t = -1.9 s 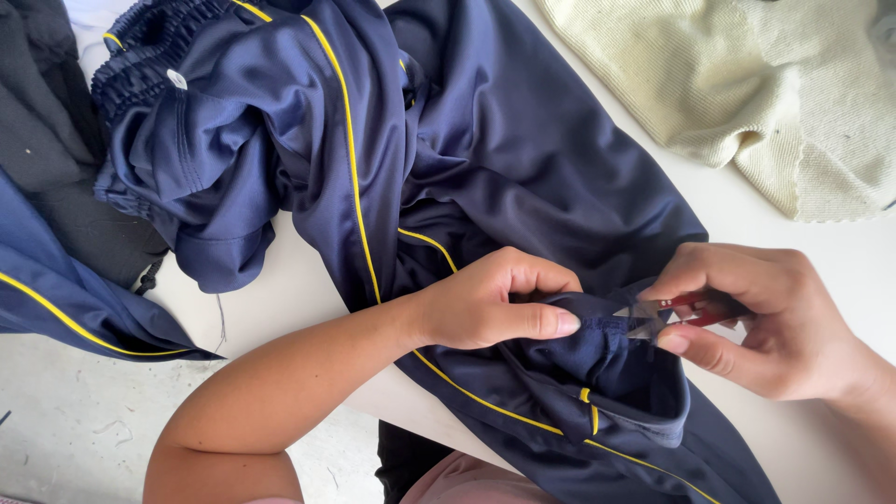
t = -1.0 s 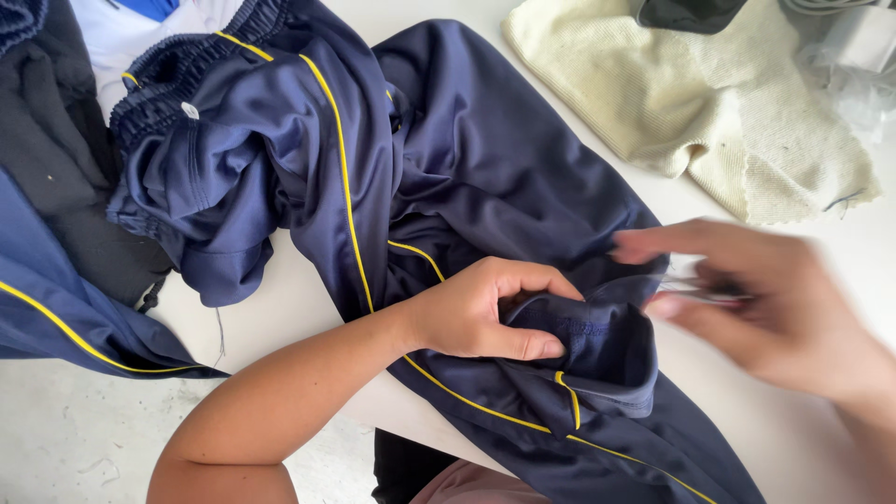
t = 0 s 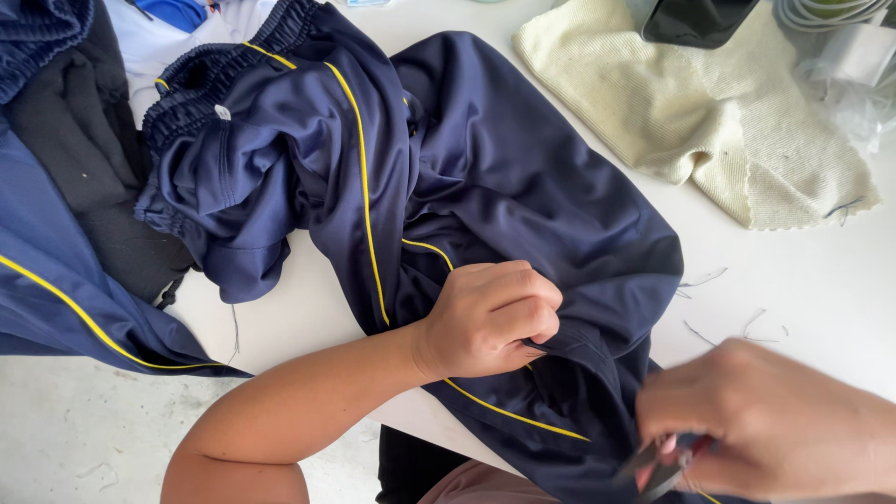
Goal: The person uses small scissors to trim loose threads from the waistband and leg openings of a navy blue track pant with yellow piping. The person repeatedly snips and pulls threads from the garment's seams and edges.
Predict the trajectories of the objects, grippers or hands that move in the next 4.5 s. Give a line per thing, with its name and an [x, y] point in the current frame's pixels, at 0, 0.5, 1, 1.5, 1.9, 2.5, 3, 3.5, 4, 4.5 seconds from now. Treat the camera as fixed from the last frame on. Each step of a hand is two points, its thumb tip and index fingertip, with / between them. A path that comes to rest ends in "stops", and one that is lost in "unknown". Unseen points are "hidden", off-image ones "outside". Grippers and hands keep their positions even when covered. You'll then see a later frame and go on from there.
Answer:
small red-handled thread snips: [664, 459] [637, 352] [619, 364] [627, 347] [654, 372] [648, 360] [643, 361] [673, 309] [676, 298] [666, 279]
left hand: [546, 329]/[532, 329] [554, 338]/[536, 337] [559, 353]/[532, 339] [558, 353]/[541, 335] [547, 346]/[532, 347] [548, 352]/[525, 356] [548, 357]/[529, 358] [550, 354]/[534, 358] [549, 315]/[545, 324] [558, 301]/[562, 285]
right hand: [669, 465]/[668, 436] [631, 384]/[622, 346] [608, 388]/[627, 358] [623, 368]/[633, 342] [640, 389]/[650, 354] [636, 369]/[656, 339] [633, 369]/[654, 342] [654, 326]/[637, 287] [648, 292]/[649, 272] [662, 302]/[642, 268]

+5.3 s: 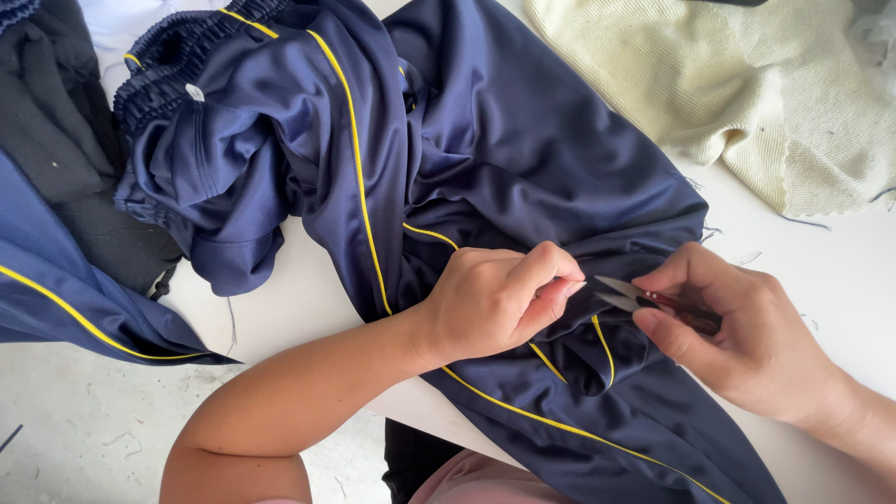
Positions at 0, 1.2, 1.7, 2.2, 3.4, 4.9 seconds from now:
navy track pants with yellow piping: [423, 204] [420, 205] [426, 208] [445, 247] [406, 196] [426, 183]
small red-handled thread snips: [655, 302] [640, 312] [638, 286] [739, 220] outside [769, 299]
left hand: [572, 282]/[564, 275] [572, 284]/[571, 274] [556, 276]/[553, 267] [504, 188]/[496, 190] [351, 164]/[337, 78] [689, 309]/[680, 294]
right hand: [642, 319]/[645, 293] [624, 326]/[638, 304] [637, 294]/[633, 281] [727, 230]/[712, 254] [827, 387]/[830, 327] [713, 302]/[698, 294]

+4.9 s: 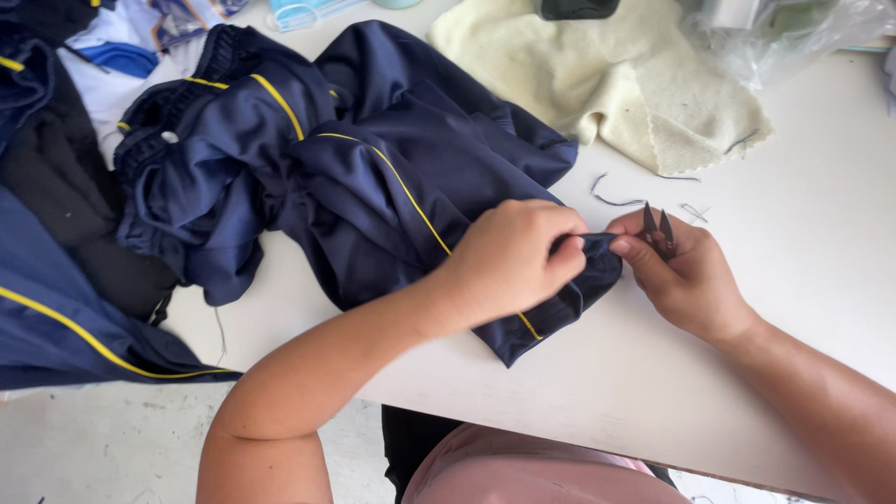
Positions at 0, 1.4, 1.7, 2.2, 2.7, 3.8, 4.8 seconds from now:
navy track pants with yellow piping: [367, 182] [381, 166] [376, 169] [373, 172] stops
small red-handled thread snips: [658, 235] [637, 256] [621, 270] [615, 271] [608, 275] [597, 280] [697, 233]
left hand: [581, 245]/[576, 237] [569, 271]/[580, 282] [570, 272]/[581, 283] [573, 277]/[576, 289] stops
right hand: [616, 246]/[607, 243] [639, 278]/[622, 241] [630, 289]/[619, 253] [627, 288]/[613, 258] [618, 291]/[604, 260] [609, 293]/[593, 265] [654, 236]/[656, 235]

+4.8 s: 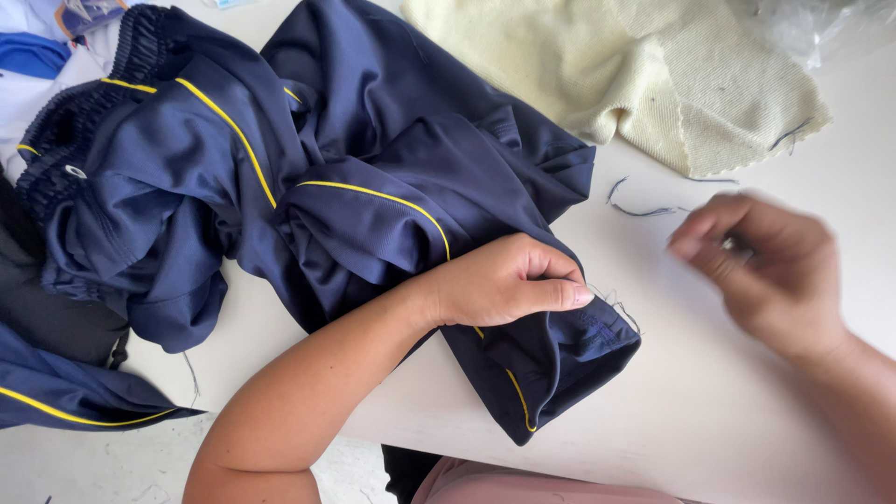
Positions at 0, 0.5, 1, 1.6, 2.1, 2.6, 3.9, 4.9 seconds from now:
small red-handled thread snips: [735, 248] [673, 328] [646, 297] [637, 297] [658, 294] [653, 334] [682, 320] [654, 301]
left hand: [585, 301]/[581, 316] [581, 294]/[585, 309] [578, 304]/[585, 308] [580, 300]/[583, 310] [577, 295]/[581, 306] [577, 292]/[580, 305] [569, 316]/[580, 310] [574, 318]/[581, 312]
right hand: [681, 249]/[683, 248] [649, 360]/[650, 301] [628, 330]/[646, 287] [614, 324]/[644, 288] [625, 321]/[650, 285] [639, 293]/[634, 288] [682, 341]/[674, 314] [632, 317]/[662, 309]

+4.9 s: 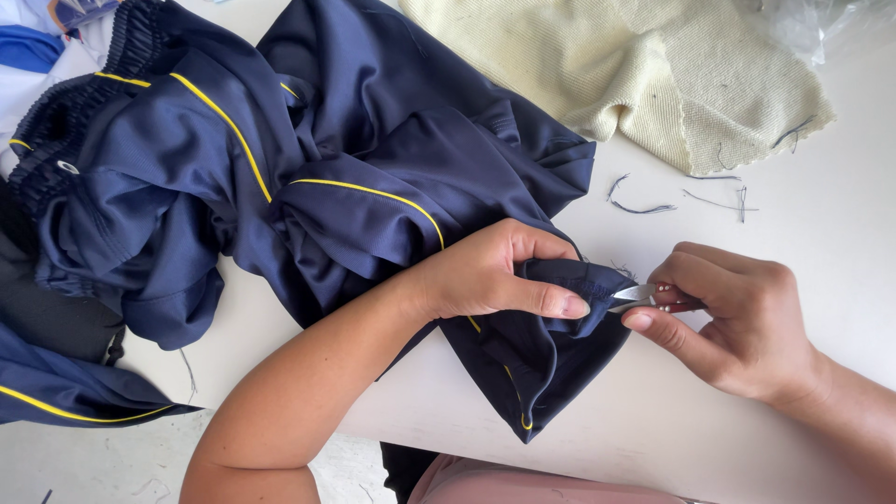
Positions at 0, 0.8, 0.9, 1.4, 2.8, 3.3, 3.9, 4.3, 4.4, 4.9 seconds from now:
small red-handled thread snips: [654, 297] [639, 296] [639, 296] [653, 295] [652, 338] [751, 247] [666, 291] [658, 281] [654, 281] [665, 276]
left hand: [573, 315]/[580, 308] [577, 317]/[588, 306] [578, 318]/[588, 306] [581, 320]/[583, 308] [578, 311]/[595, 298] [576, 303]/[595, 293] [564, 278]/[594, 265] [568, 290]/[587, 282] [569, 292]/[588, 283] [572, 298]/[585, 293]
right hand: [632, 313]/[662, 304] [619, 315]/[647, 304] [618, 315]/[644, 305] [628, 311]/[658, 298] [608, 314]/[632, 293] [735, 238]/[714, 227] [636, 300]/[665, 282] [630, 291]/[659, 278] [626, 291]/[654, 276] [643, 278]/[658, 276]

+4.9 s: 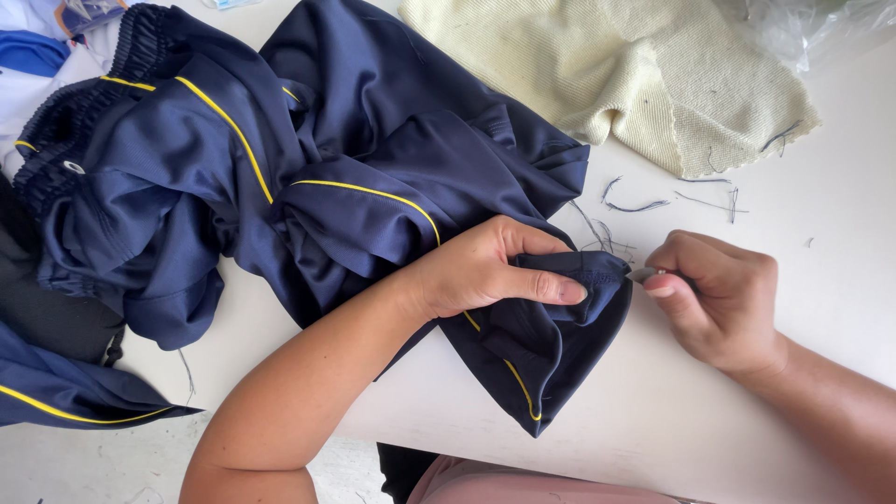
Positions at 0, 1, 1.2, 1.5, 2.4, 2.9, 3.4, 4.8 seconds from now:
navy track pants with yellow piping: [333, 183] [335, 182] [334, 180] [332, 182] [332, 188] [329, 196] [322, 221] [324, 215]
small red-handled thread snips: [661, 277] [656, 282] [675, 271] [692, 274] [720, 281] [655, 286] [678, 259] [622, 351]
left hand: [571, 298]/[584, 294] [571, 300]/[587, 295] [572, 298]/[590, 292] [573, 301]/[592, 293] [570, 300]/[598, 283] [564, 388]/[526, 326] [502, 394]/[513, 375] [430, 376]/[413, 379]
right hand: [640, 278]/[654, 278] [644, 287]/[655, 285] [681, 272]/[672, 280] [675, 277]/[658, 269] [633, 299]/[637, 265] [608, 292]/[618, 287] [638, 291]/[660, 249] [590, 366]/[592, 314]

